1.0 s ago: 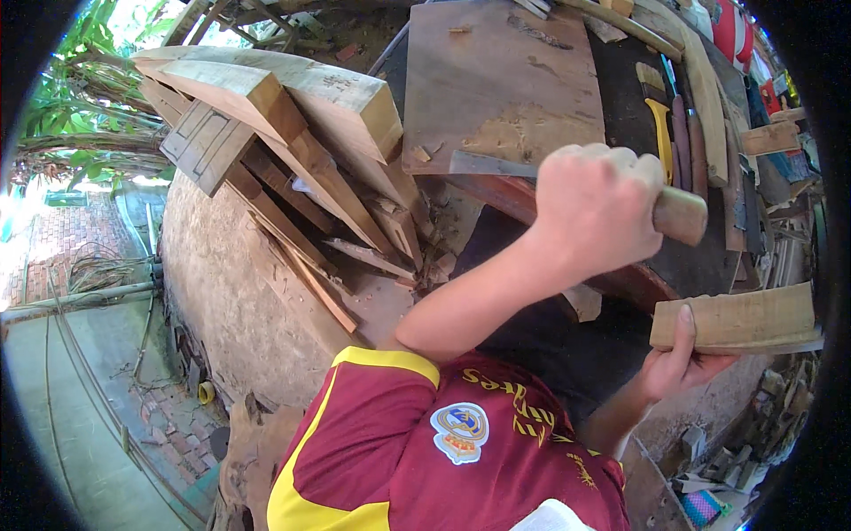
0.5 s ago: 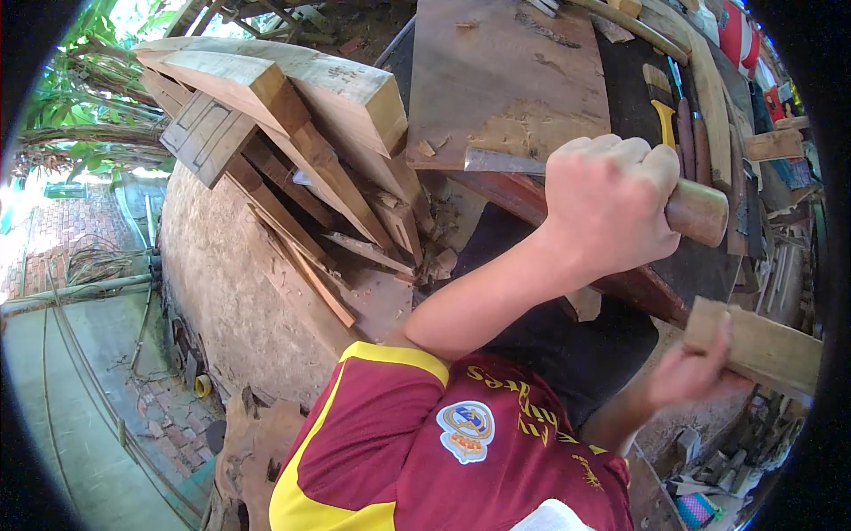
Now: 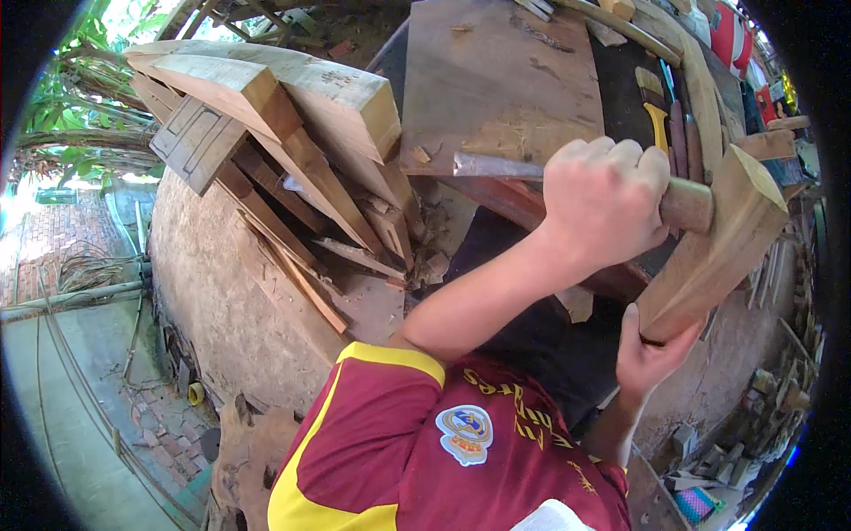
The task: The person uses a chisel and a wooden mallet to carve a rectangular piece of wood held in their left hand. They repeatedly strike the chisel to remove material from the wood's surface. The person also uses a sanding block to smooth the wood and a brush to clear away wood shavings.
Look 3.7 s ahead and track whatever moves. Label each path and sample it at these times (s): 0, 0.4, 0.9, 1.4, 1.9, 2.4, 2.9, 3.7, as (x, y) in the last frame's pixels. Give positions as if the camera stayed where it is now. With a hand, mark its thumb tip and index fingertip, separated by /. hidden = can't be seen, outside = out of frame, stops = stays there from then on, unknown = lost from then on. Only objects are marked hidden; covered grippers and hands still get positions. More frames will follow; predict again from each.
chisel with wooden handle: (582, 182) (578, 182) (581, 181) (571, 179) (566, 175) (562, 176) (560, 178) (549, 183)
wooden block mallet: (718, 246) (718, 246) (729, 314) (738, 274) (710, 224) (711, 223) (706, 228) (704, 222)
left hand: (649, 207)/(641, 189) (643, 202)/(636, 185) (646, 203)/(636, 186) (635, 193)/(625, 179) (631, 196)/(623, 179) (629, 196)/(620, 178) (627, 200)/(619, 185) (622, 207)/(611, 188)
right hand: (649, 305)/(715, 302) (643, 305)/(704, 297) (671, 294)/(731, 299) (676, 299)/(728, 297) (648, 297)/(711, 281) (648, 292)/(718, 284) (636, 299)/(712, 292) (643, 292)/(711, 285)

